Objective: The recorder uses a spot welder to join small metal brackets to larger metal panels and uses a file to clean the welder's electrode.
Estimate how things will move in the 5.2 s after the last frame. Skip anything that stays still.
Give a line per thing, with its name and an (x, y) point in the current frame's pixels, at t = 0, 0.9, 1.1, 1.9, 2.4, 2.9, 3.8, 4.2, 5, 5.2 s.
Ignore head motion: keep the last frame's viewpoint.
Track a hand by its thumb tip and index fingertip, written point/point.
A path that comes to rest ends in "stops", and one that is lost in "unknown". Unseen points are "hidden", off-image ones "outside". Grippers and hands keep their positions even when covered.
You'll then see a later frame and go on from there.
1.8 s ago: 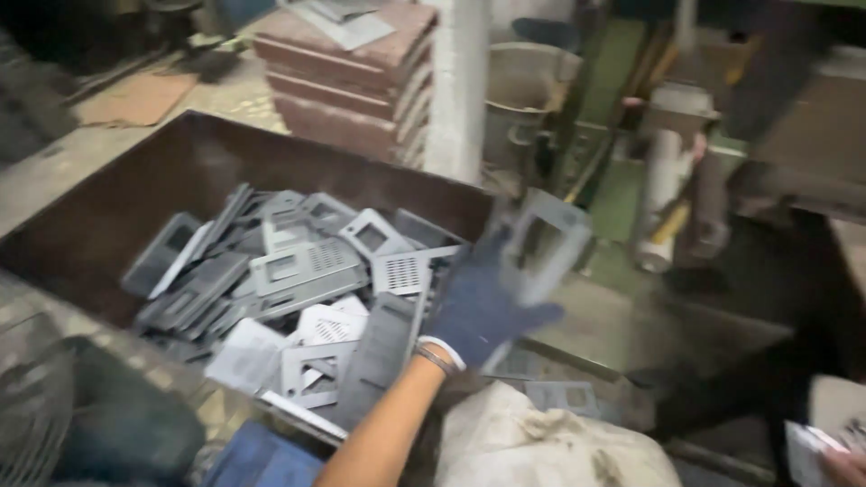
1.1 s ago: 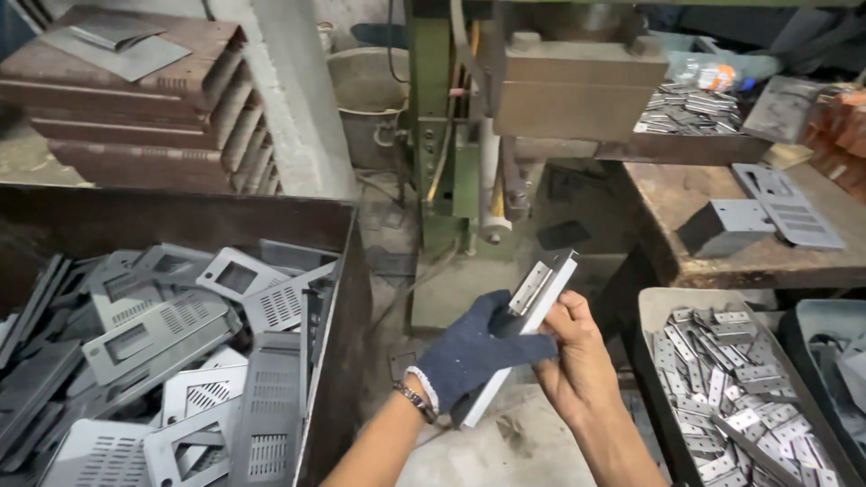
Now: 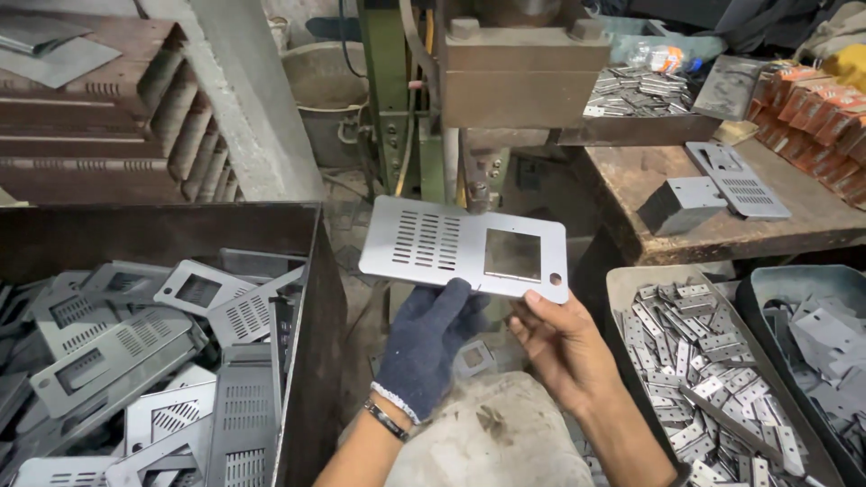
gray vented metal panel: (464, 250) (445, 256) (443, 260) (438, 260) (434, 245) (435, 216) (435, 181) (434, 158) (429, 165) (428, 165)
small steel hinge bracket: (511, 277) (496, 290) (494, 290) (494, 287) (490, 271) (489, 238) (489, 198) (486, 168) (480, 174) (480, 174)
left hand: (455, 287)/(463, 273) (441, 294)/(447, 279) (441, 297)/(451, 289) (439, 302)/(450, 293) (436, 283)/(443, 276) (436, 247)/(435, 236) (437, 207)/(436, 203) (435, 171)/(433, 174) (431, 181)/(430, 181) (430, 181)/(427, 183)
right hand: (535, 296)/(531, 276) (546, 301)/(531, 288) (546, 298)/(531, 287) (546, 290)/(530, 276) (547, 277)/(533, 262) (543, 236)/(527, 230) (541, 194)/(532, 197) (534, 164)/(526, 165) (529, 173)/(523, 177) (528, 174)/(520, 176)

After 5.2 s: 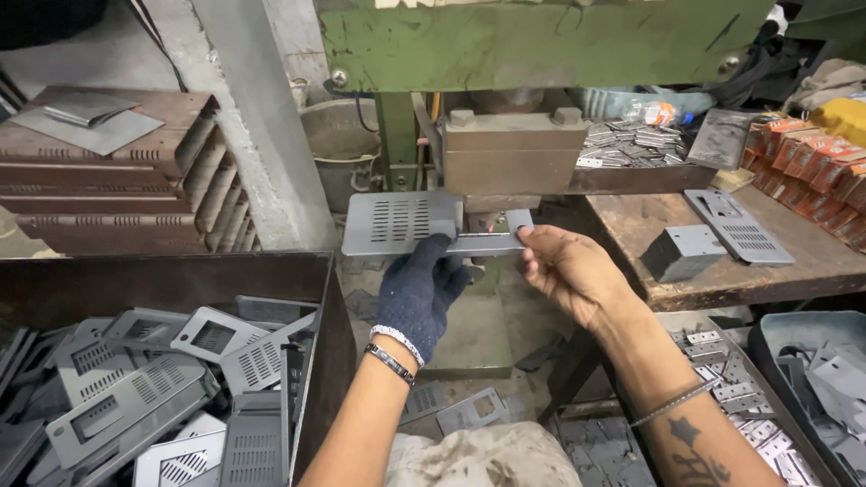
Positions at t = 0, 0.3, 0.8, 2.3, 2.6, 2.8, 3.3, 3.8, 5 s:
gray vented metal panel: (437, 226) (438, 224) (434, 232) (421, 223) (386, 234) (392, 251) (437, 310) (484, 371) (528, 327)
small steel hinge bracket: (484, 234) (484, 233) hidden hidden hidden hidden hidden hidden (491, 339)
small gray metal cover plate: (695, 241) (695, 241) (695, 241) (695, 241) (705, 233) (710, 229) (730, 223) (597, 275) (522, 354)
left hand: (439, 241)/(436, 242) (440, 240)/(437, 242) (425, 249)/(423, 252) (377, 255)/(376, 238) (405, 269)/(415, 261) (432, 320)/(443, 311) unknown
right hand: (530, 234)/(523, 235) (533, 236)/(525, 233) (530, 237)/(530, 240) (530, 238)/(524, 242) (625, 233)/(644, 231) (675, 235)/(735, 223) (700, 239)/(758, 225) (583, 315)/(626, 262) (551, 344)/(548, 335)

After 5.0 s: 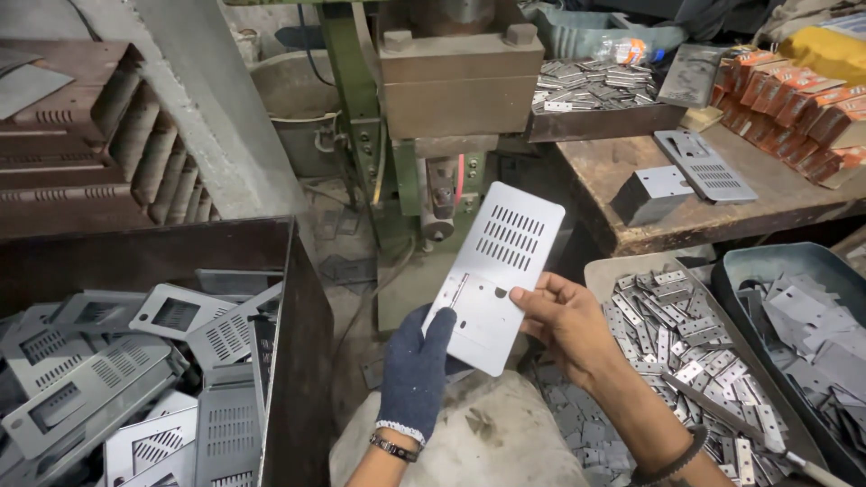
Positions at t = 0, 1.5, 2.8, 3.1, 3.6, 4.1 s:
gray vented metal panel: (494, 277) (490, 267) (456, 204) (454, 200) (454, 191) (460, 180)
small steel hinge bracket: (456, 292) (454, 289) hidden (427, 207) (424, 202) hidden
small gray metal cover plate: (484, 306) (482, 303) (457, 208) (455, 203) (457, 199) (461, 182)
left hand: (447, 317)/(448, 311) (448, 319)/(455, 306) (426, 216)/(439, 213) (439, 239)/(414, 206) (444, 226)/(406, 189) (447, 213)/(414, 178)
right hand: (518, 293)/(515, 284) (518, 287)/(515, 277) (492, 168)/(490, 168) (492, 174)/(496, 174) (500, 158)/(500, 156) (501, 147)/(499, 148)

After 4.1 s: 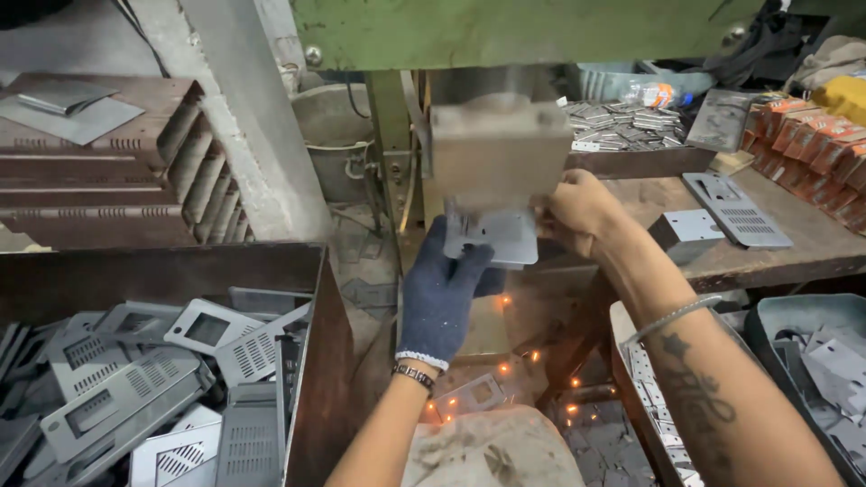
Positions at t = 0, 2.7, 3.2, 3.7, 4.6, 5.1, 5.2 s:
gray vented metal panel: (492, 225) (233, 416) stops
small gray metal cover plate: (497, 230) hidden hidden hidden (234, 451) stops
gray vented metal panel: hidden (191, 383) (154, 352) (209, 323) (422, 313) (424, 295) (425, 293)
small steel hinge bracket: hidden hidden hidden hidden (464, 344) (472, 323) (472, 321)
left hand: (482, 256)/(450, 221) (113, 389)/(142, 370) (128, 378)/(154, 351) (211, 361)/(194, 327) (431, 360)/(435, 338) (423, 341)/(417, 311) (422, 339)/(420, 311)

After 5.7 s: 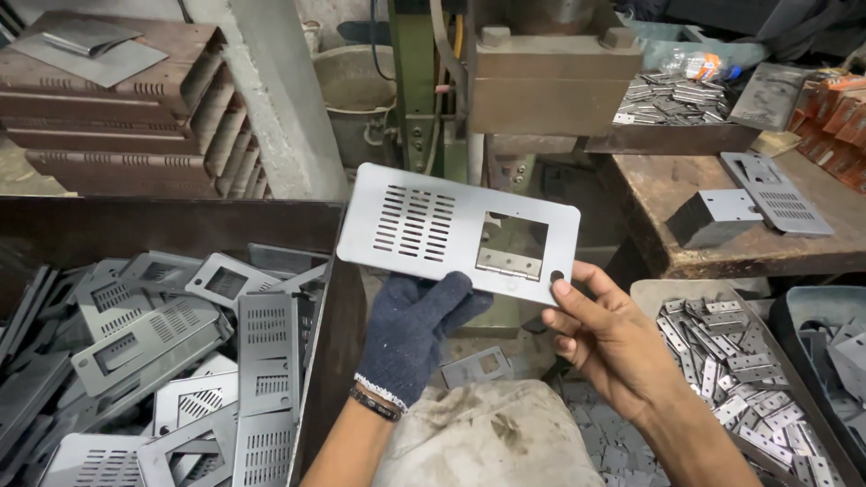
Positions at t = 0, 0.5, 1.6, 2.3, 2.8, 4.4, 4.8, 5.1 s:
gray vented metal panel: (459, 235) (457, 213) (462, 167) (479, 168) (438, 162) hidden (541, 297) (541, 313)
small steel hinge bracket: (509, 262) (508, 235) (515, 182) (528, 182) (472, 176) hidden (501, 321) (503, 326)
small gray metal cover plate: (731, 204) (731, 204) (731, 204) (731, 204) (731, 204) (560, 287) (530, 328) (533, 344)
left hand: (458, 279)/(453, 249) (461, 251)/(450, 222) (422, 182)/(422, 182) (437, 184)/(437, 180) (397, 179)/(399, 178) unknown
right hand: (563, 286)/(553, 274) (562, 254)/(554, 248) (565, 187)/(563, 188) (588, 192)/(582, 193) (545, 187)/(540, 188) (566, 319)/(599, 256) (565, 311)/(589, 271) (554, 326)/(549, 305)

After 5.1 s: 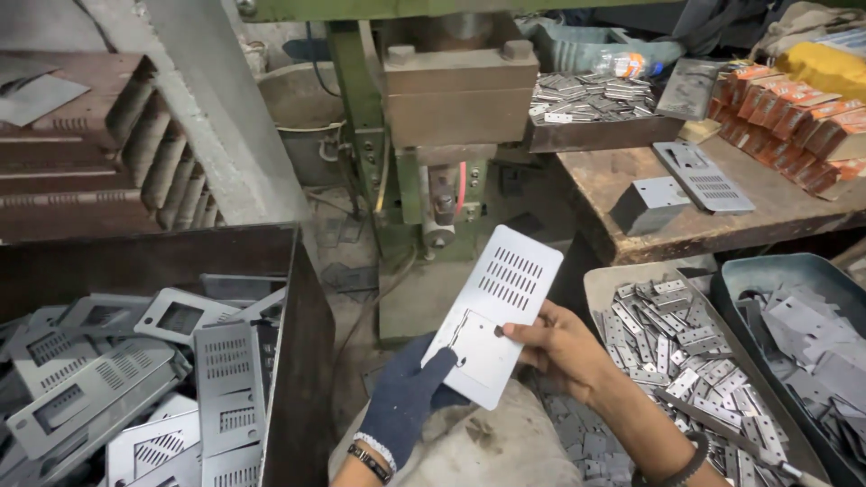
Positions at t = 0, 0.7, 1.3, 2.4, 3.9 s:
gray vented metal panel: (492, 315) (494, 291) (491, 286) (465, 206) (461, 199)
small steel hinge bracket: (457, 331) (457, 303) (453, 301) (435, 207) (435, 200)
small gray metal cover plate: (486, 346) (483, 320) (480, 316) (464, 212) (465, 200)
left hand: (451, 353)/(461, 340) (445, 328)/(447, 316) (444, 329)/(445, 314) (437, 230)/(445, 228) (448, 229)/(439, 207)
right hand: (506, 326)/(502, 306) (508, 305)/(504, 283) (505, 303)/(501, 281) (487, 189)/(477, 184) (493, 172)/(489, 164)

